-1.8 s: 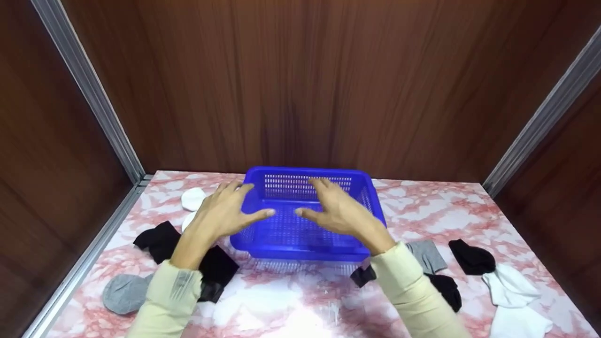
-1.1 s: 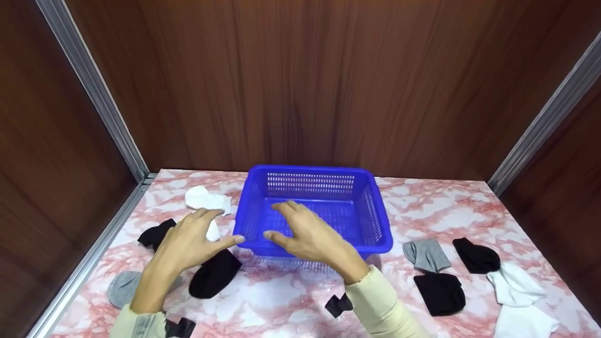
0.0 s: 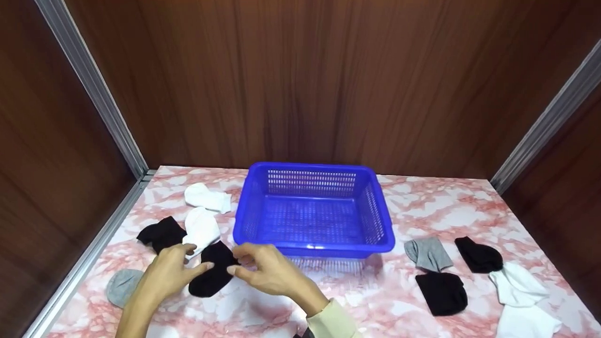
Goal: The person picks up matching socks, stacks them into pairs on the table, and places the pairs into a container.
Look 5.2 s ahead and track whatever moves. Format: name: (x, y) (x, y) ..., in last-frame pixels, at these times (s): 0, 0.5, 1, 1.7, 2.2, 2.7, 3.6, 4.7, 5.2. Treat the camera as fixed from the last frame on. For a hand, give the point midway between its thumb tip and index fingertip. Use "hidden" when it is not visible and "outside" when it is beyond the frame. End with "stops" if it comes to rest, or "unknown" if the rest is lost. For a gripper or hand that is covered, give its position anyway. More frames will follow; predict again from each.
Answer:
black ankle sock: (213, 269) (213, 269) (214, 274) (219, 277) (228, 281) (257, 292) (303, 312) (310, 301) (330, 303)
left hand: (210, 251) (210, 267) (213, 271) (216, 269) (226, 270) (257, 277) (295, 303) (310, 291) (306, 282)
right hand: (233, 261) (233, 263) (226, 268) (234, 268) (247, 276) (279, 285) (329, 312) (312, 298) (350, 279)

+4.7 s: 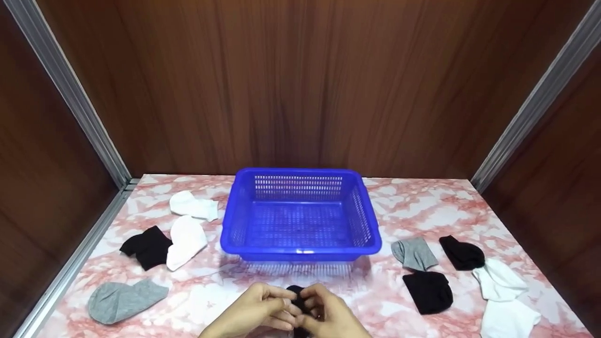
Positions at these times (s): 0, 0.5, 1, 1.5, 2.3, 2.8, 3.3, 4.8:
black ankle sock: (298, 306) (318, 307) (331, 310) (320, 315) (318, 310) (317, 303) (320, 300) (303, 307)
left hand: (299, 296) (296, 288) (313, 312) (301, 318) (299, 319) (292, 313) unknown
right hand: (302, 303) (339, 282) (363, 288) (365, 322) (360, 315) (357, 306) (357, 285) (339, 305)

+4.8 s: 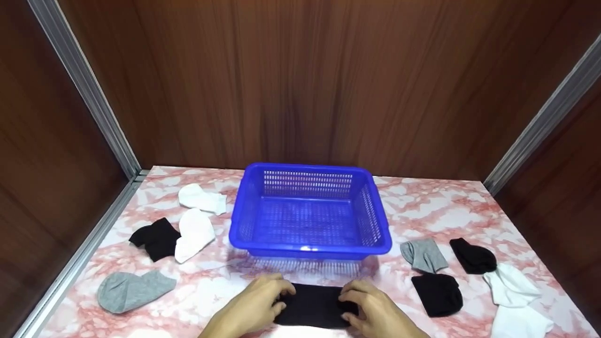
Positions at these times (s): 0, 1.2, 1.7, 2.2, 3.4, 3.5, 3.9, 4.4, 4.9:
black ankle sock: (315, 306) (319, 307) (304, 298) stops
black ankle sock: (438, 295) (438, 295) (438, 295) (438, 295) (431, 294) (431, 295) (425, 289) (391, 297) (345, 308)
left hand: (294, 296) (303, 297) (348, 295) (389, 282) (422, 286) (422, 288) (413, 281) (382, 283) (339, 297)
right hand: (347, 305) (356, 301) (391, 287) (435, 277) (441, 281) (440, 282) (435, 277) (404, 282) (357, 301)

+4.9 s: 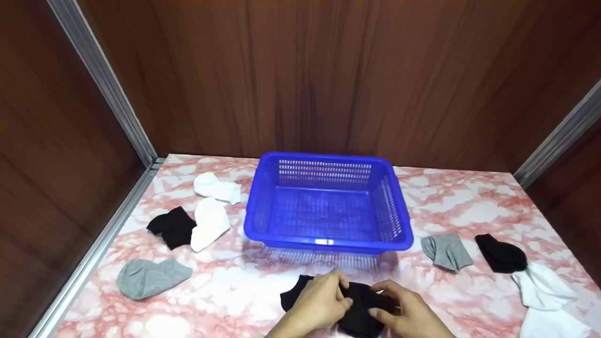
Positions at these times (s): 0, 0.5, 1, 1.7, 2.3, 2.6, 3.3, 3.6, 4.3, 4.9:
black ankle sock: (364, 309) (374, 313) (373, 314) (356, 306) (340, 315) (340, 315) (341, 316) (339, 313) (341, 309) (341, 298)
left hand: (356, 293) (367, 301) (380, 312) (350, 269) (312, 310) (310, 307) (321, 317) (319, 315) (314, 296) (314, 279)
right hand: (375, 297) (382, 306) (378, 311) (388, 308) (381, 313) (381, 310) unknown

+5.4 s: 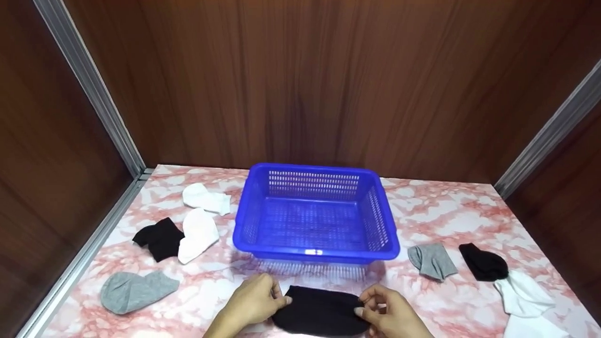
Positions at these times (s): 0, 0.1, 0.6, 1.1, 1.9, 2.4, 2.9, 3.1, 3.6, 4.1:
black ankle sock: (321, 313) (321, 313) (321, 313) (322, 315) (323, 316) (322, 313) (325, 302) (326, 291) (326, 253) (317, 219)
black ankle sock: (322, 310) (322, 310) (322, 311) (323, 312) (324, 313) (323, 310) (326, 299) (327, 288) (327, 251) (318, 218)
left hand: (291, 299) (289, 299) (296, 294) (297, 302) (302, 294) (298, 295) (300, 281) (300, 269) (304, 232) (300, 207)
right hand: (362, 304) (363, 303) (359, 303) (360, 304) (360, 301) (359, 302) (367, 289) (370, 277) (367, 243) (349, 204)

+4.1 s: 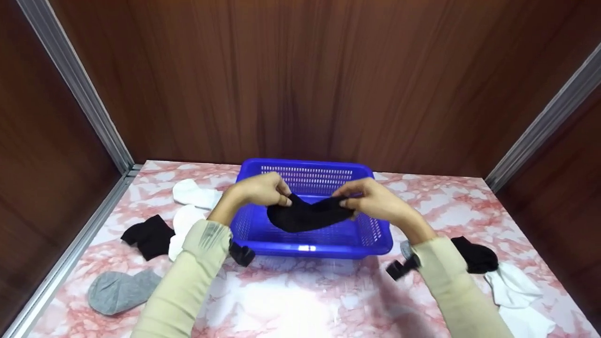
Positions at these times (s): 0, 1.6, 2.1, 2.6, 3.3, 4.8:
grey ankle sock: (121, 291) (121, 291) (121, 291) (121, 291) (121, 291) (138, 286)
right hand: (342, 199) (337, 205) (337, 211) (336, 205) (360, 194) (376, 191)

